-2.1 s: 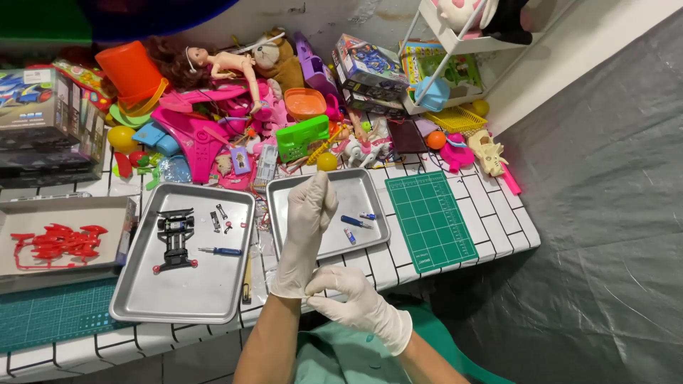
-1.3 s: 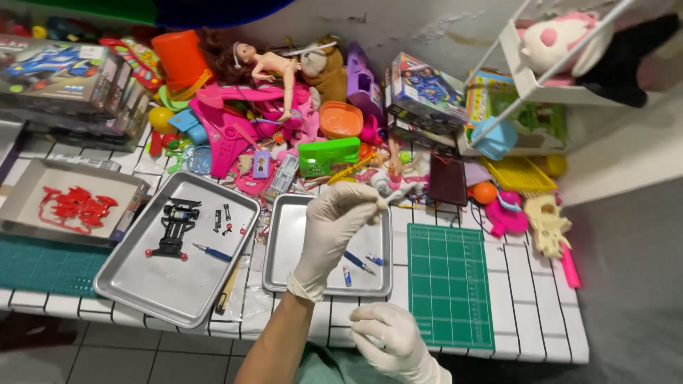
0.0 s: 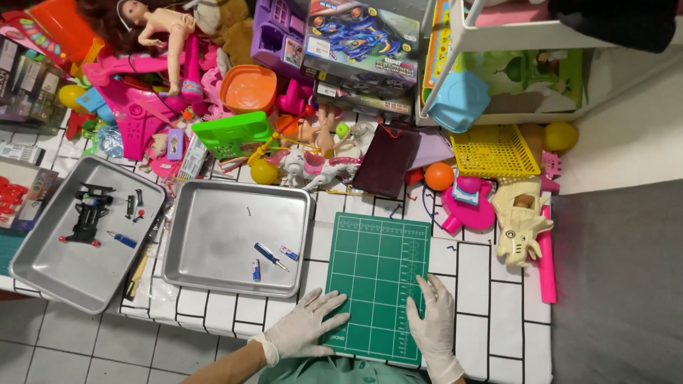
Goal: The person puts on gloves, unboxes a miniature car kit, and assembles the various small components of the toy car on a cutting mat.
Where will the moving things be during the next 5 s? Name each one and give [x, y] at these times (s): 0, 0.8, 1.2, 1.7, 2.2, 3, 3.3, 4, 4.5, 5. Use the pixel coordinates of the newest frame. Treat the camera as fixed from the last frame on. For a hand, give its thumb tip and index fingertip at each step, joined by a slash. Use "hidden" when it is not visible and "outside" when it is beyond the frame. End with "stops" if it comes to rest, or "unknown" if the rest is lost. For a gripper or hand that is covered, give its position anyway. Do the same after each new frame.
left hand: [334, 355]/[350, 314] [330, 356]/[342, 316] [324, 356]/[338, 320] [327, 366]/[336, 332] [331, 339]/[345, 315] [339, 318]/[347, 299] [334, 334]/[344, 312] [372, 246]/[365, 224] [365, 247]/[363, 237] [362, 251]/[362, 243]
right hand: [409, 299]/[418, 277] [409, 306]/[416, 286] [407, 308]/[412, 292] [385, 255]/[386, 237] [380, 228]/[383, 208] [397, 220]/[397, 201] [400, 223]/[400, 207] [374, 253]/[368, 236] [386, 243]/[384, 227] [366, 254]/[368, 240]

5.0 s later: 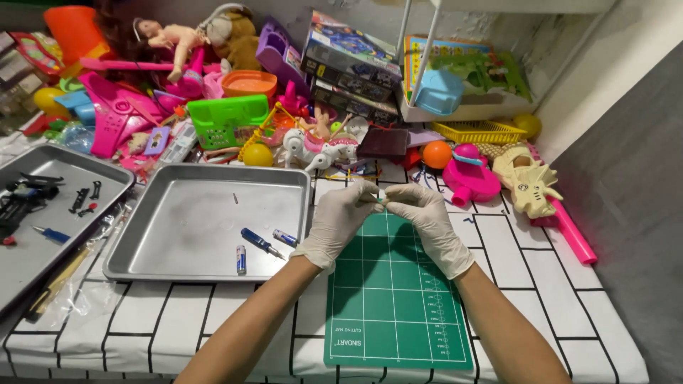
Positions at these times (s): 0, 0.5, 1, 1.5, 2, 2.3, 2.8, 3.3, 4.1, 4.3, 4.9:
illustrated car kit box lid: [353, 50] [353, 50] [353, 50] [353, 50] [352, 51] [348, 52] [345, 52] [448, 174] [549, 316] [547, 314] [531, 298]
left hand: [377, 208]/[379, 191] [338, 176]/[341, 169] [327, 188]/[329, 181] [335, 199]/[324, 205] [336, 189]/[321, 208] [338, 193]/[323, 209] [335, 191]/[319, 206] [336, 198]/[327, 203] [488, 275]/[464, 286] [488, 272]/[469, 277] [477, 261]/[464, 246]
right hand: [384, 206]/[385, 189] [398, 185]/[393, 173] [396, 187]/[390, 181] [381, 122]/[383, 100] [392, 59]/[410, 70] [377, 63]/[389, 68] [380, 63]/[385, 71] [508, 216]/[504, 199] outside/[594, 363] outside/[591, 361] [579, 371]/[592, 357]

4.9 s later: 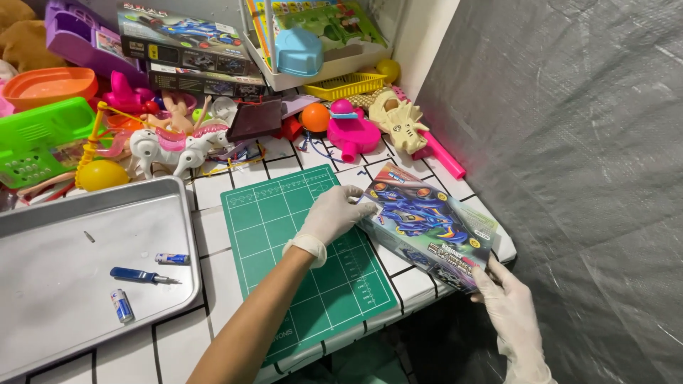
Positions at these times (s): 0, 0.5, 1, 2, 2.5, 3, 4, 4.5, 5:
illustrated car kit box lid: [427, 223] [423, 222] [426, 222] [422, 216] [421, 216] [417, 219] [417, 217] [414, 217] [406, 214]
left hand: [377, 208]/[364, 197] [382, 212]/[364, 195] [382, 214]/[362, 197] [378, 210]/[367, 207] [373, 210]/[361, 186] [373, 200]/[369, 197] [373, 203]/[363, 189] [380, 218]/[372, 219] [379, 220]/[367, 221]
right hand: [474, 267]/[481, 251] [488, 275]/[493, 259] [495, 272]/[494, 256] [489, 267]/[493, 253] [482, 268]/[489, 253] [482, 269]/[490, 253] [478, 271]/[485, 252] [485, 270]/[491, 252] [389, 257]/[403, 227]

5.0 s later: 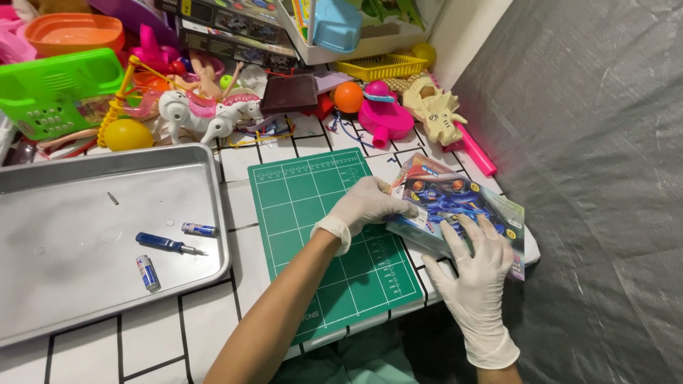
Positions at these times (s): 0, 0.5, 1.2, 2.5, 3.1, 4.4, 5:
illustrated car kit box lid: [459, 211] [459, 209] [456, 208] [534, 184] [619, 209] hidden [550, 258]
grey cardboard box base: hidden hidden hidden [457, 218] [455, 216] [451, 222] [432, 203]
black toy car chassis: hidden hidden hidden [470, 212] [470, 212] [469, 227] [454, 208]
red toy car body shell: hidden hidden hidden [441, 221] [441, 221] [429, 220] [413, 200]
left hand: [419, 213]/[404, 212] [420, 239]/[408, 191] [404, 222]/[400, 198] [394, 219]/[393, 196] [383, 192]/[383, 179] [398, 195]/[390, 182] [366, 177]/[375, 169]
right hand: [423, 251]/[444, 223] [419, 229]/[429, 204] [410, 216]/[422, 198] [538, 200]/[590, 184] [646, 241]/outside unknown

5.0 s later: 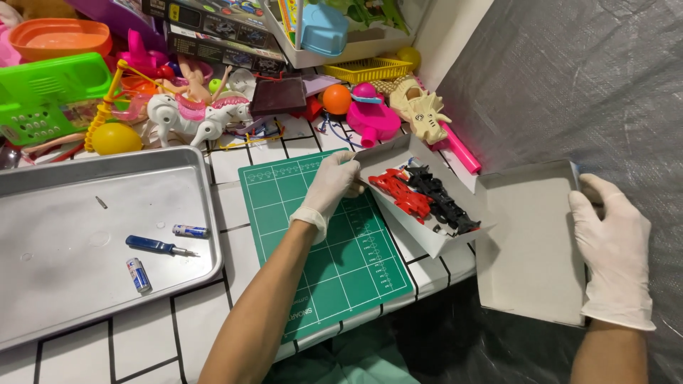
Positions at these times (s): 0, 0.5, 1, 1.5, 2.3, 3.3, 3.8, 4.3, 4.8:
illustrated car kit box lid: [530, 243] [502, 239] [464, 221] [435, 220] stops
grey cardboard box base: [418, 195] [434, 197] [448, 212] stops
black toy car chassis: [440, 199] [457, 204] [463, 220] [463, 222] [457, 217] [461, 192] [350, 228] [346, 214] [324, 195]
red toy car body shell: [400, 193] [413, 194] [425, 209] [426, 213] [435, 208] stops
left hand: [355, 172]/[363, 165] [366, 169]/[375, 152] [386, 186]/[385, 166] [400, 179]/[387, 160] [397, 159]/[396, 145] [307, 188]/[320, 181] [327, 243]/[347, 216] [322, 233]/[332, 208] [310, 216]/[327, 182]
right hand: [578, 197]/[583, 178] [504, 174]/[495, 167] [497, 174]/[481, 178] [495, 223]/[483, 214] [470, 230]/[470, 214] [477, 210]/[471, 193] [384, 226]/[355, 228] [475, 197]/[477, 176] [481, 220]/[484, 212]

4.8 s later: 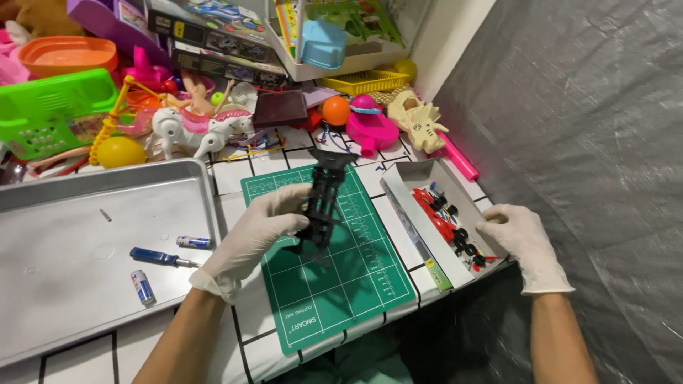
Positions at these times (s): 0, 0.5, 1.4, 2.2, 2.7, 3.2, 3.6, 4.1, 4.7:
grey cardboard box base: [444, 221] [446, 218] [452, 214] [356, 189] [93, 255] [46, 205] [68, 191] [99, 159] [335, 138]
black toy car chassis: [322, 205] [262, 164] [248, 159] [61, 201] [20, 258] [21, 272] [37, 267] [44, 257] [37, 261]
red toy car body shell: [434, 215] [436, 212] [442, 211] [324, 213] hidden hidden hidden hidden [128, 205]
bunch of small black wheels and kit parts: [464, 245] [469, 237] [473, 233] [386, 186] hidden hidden hidden [154, 234] [154, 234]
white-backed sticker sheet: hidden [445, 207] [450, 206] [337, 176] hidden hidden hidden [58, 241] [58, 241]
left hand: [308, 226]/[325, 192] [256, 192]/[264, 156] [244, 185]/[247, 148] [38, 218]/[38, 183] outside outside outside [19, 261]/[16, 231] [18, 271]/outside
right hand: [477, 227]/[480, 219] [487, 214]/[484, 204] [456, 269]/[468, 265] [415, 268]/[415, 253] [190, 269]/[180, 261] [123, 178]/[121, 184] [152, 158]/[136, 170] [193, 146]/[172, 154] [393, 216]/[390, 215]

